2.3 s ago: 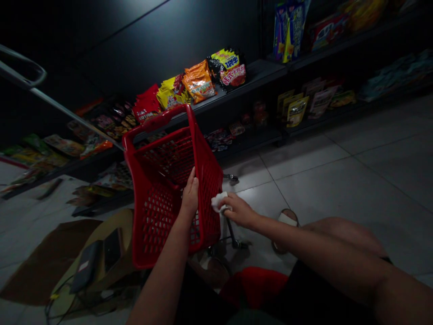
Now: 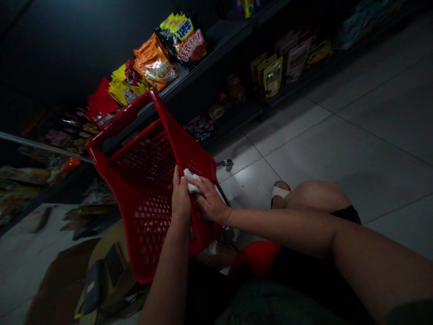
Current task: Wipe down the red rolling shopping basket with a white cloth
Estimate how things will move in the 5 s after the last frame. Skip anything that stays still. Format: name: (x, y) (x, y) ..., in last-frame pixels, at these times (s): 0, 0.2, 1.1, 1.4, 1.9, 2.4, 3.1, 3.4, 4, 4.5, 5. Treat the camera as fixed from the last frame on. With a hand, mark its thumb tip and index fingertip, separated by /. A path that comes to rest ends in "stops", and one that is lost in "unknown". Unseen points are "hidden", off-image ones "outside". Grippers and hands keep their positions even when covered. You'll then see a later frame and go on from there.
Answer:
red rolling shopping basket: (157, 181) (159, 182) (148, 197) (148, 197) (148, 197) (148, 197) (157, 192) (159, 184) (163, 177) (161, 179) (159, 180)
white cloth: (193, 182) (211, 191) (206, 186) (208, 178) (213, 164) (217, 178) (210, 170) (199, 175) (210, 176) (207, 182) (197, 193)
right hand: (199, 194)/(190, 182) (214, 193)/(206, 185) (199, 181)/(190, 159) (215, 169)/(211, 166) (213, 152)/(209, 142) (202, 164)/(200, 163) (205, 162)/(203, 151) (202, 184)/(197, 174) (210, 182)/(203, 175) (207, 187)/(203, 176) (201, 200)/(190, 184)

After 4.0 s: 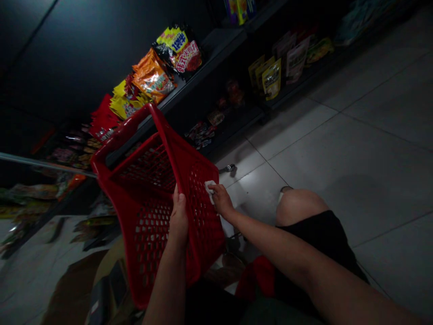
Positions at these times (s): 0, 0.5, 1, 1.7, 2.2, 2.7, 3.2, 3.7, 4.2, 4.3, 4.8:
white cloth: (210, 189) (207, 195) (197, 209) (217, 210) (205, 229) (208, 240) (212, 227) (218, 218) (223, 225) stops
right hand: (211, 195)/(203, 188) (208, 200)/(204, 189) (202, 216)/(189, 200) (217, 214)/(211, 205) (210, 240)/(199, 233) (212, 245)/(204, 241) (215, 233)/(209, 229) (220, 229)/(214, 224) (228, 237)/(218, 232) (225, 231)/(217, 226) (223, 228)/(218, 226)

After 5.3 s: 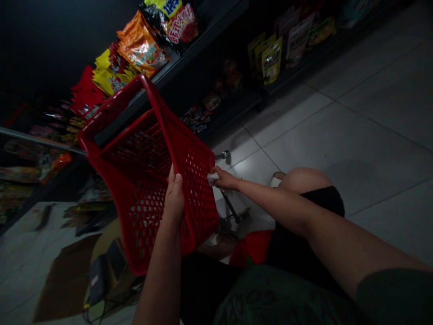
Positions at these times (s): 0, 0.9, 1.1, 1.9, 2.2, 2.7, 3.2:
red rolling shopping basket: (151, 170) (163, 164) (169, 161) (170, 151) (168, 149) (170, 150) (169, 152)
white cloth: (212, 179) (207, 184) (211, 162) (185, 204) (213, 150) (212, 150) (212, 156)
left hand: (180, 174)/(175, 161) (188, 180)/(186, 164) (191, 176)/(189, 159) (180, 157)/(179, 144) (180, 156)/(182, 146) (179, 158)/(184, 151) (179, 159)/(183, 154)
right hand: (215, 186)/(210, 177) (208, 191)/(202, 180) (210, 166)/(206, 158) (190, 203)/(183, 196) (209, 157)/(206, 148) (209, 157)/(207, 146) (211, 165)/(210, 154)

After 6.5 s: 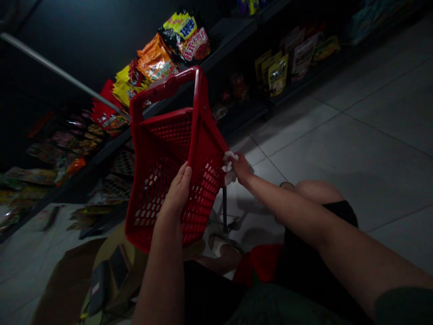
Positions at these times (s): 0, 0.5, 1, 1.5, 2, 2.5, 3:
white cloth: (223, 174) (224, 176) (224, 181) (212, 199) (196, 225) (189, 217) (197, 192)

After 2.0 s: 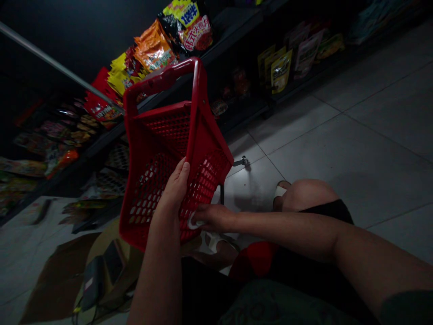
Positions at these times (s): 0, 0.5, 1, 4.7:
red rolling shopping basket: (172, 156) (172, 155) (174, 154) (169, 169)
white cloth: (195, 221) (187, 213) (197, 188) (218, 183)
right hand: (201, 221)/(194, 217) (194, 218)/(188, 217) (198, 195)/(192, 192) (217, 169)/(216, 169)

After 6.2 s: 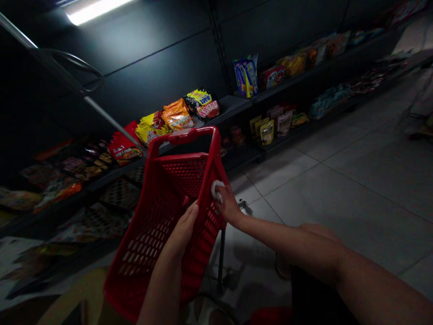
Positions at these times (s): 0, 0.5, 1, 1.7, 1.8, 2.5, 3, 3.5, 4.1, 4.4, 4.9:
red rolling shopping basket: (171, 221) (173, 218) (174, 211) (174, 209) (173, 211) (170, 228) (171, 228) (169, 226) (168, 228) (170, 229) (174, 229)
white cloth: (217, 190) (219, 166) (194, 218) (201, 198) (208, 184) (215, 173) (227, 188) (222, 192) (229, 186) (205, 187) (220, 164)
left hand: (197, 204)/(202, 198) (188, 202)/(202, 199) (182, 198)/(201, 196) (183, 198)/(202, 195) (184, 198)/(203, 194) (189, 214)/(201, 209) (191, 215)/(201, 210) (191, 213)/(201, 207) (191, 214)/(200, 208) (192, 217)/(202, 210) (195, 219)/(205, 212)
right hand: (216, 201)/(211, 190) (220, 170)/(213, 162) (201, 224)/(195, 223) (205, 205)/(199, 201) (211, 192)/(204, 184) (218, 174)/(210, 167) (225, 194)/(222, 183) (222, 200)/(218, 192) (229, 195)/(225, 186) (200, 200)/(191, 197) (214, 173)/(210, 160)

